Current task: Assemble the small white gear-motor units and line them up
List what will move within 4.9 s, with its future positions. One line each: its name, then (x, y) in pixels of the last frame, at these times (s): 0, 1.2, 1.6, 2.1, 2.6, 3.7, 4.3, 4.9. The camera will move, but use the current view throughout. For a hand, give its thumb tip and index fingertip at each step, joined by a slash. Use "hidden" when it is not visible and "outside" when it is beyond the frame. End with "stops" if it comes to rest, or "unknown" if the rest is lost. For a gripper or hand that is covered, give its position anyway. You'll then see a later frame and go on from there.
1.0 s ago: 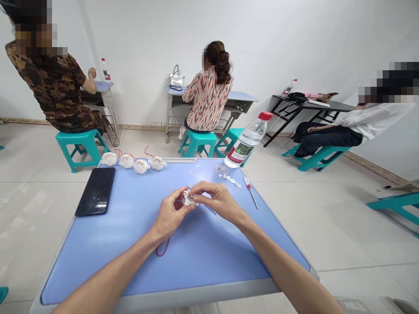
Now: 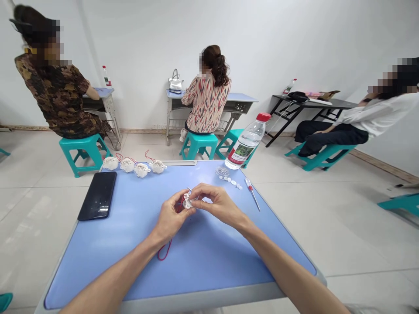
right hand: (190, 202)/(190, 201) (195, 201)/(191, 200) (199, 198)/(194, 199) (200, 204)/(192, 205) stops

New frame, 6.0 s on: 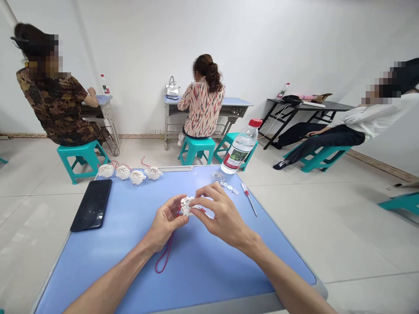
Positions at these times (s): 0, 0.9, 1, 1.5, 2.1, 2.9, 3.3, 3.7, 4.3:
right hand: (194, 206)/(189, 206) (192, 208)/(193, 210) (191, 208)/(193, 211) (192, 207)/(191, 211) (192, 207)/(191, 209) (223, 178)/(217, 181) (228, 178)/(222, 179) (223, 181)/(217, 180) (224, 181)/(217, 179)

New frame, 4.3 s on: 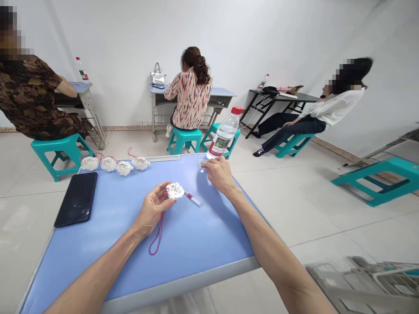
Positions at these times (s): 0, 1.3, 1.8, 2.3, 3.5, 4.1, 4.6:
right hand: (208, 168)/(201, 167) (201, 172)/(197, 173) (201, 173)/(197, 174) (196, 172)/(191, 173) (187, 188)/(173, 193) (188, 188)/(174, 192) (187, 190)/(174, 196)

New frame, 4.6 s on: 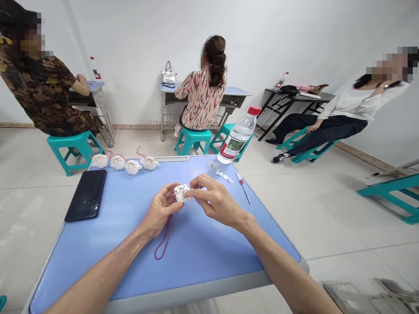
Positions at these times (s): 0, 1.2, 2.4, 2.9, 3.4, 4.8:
right hand: (197, 192)/(183, 198) (190, 193)/(185, 192) (187, 196)/(184, 196) (186, 197)/(182, 197) stops

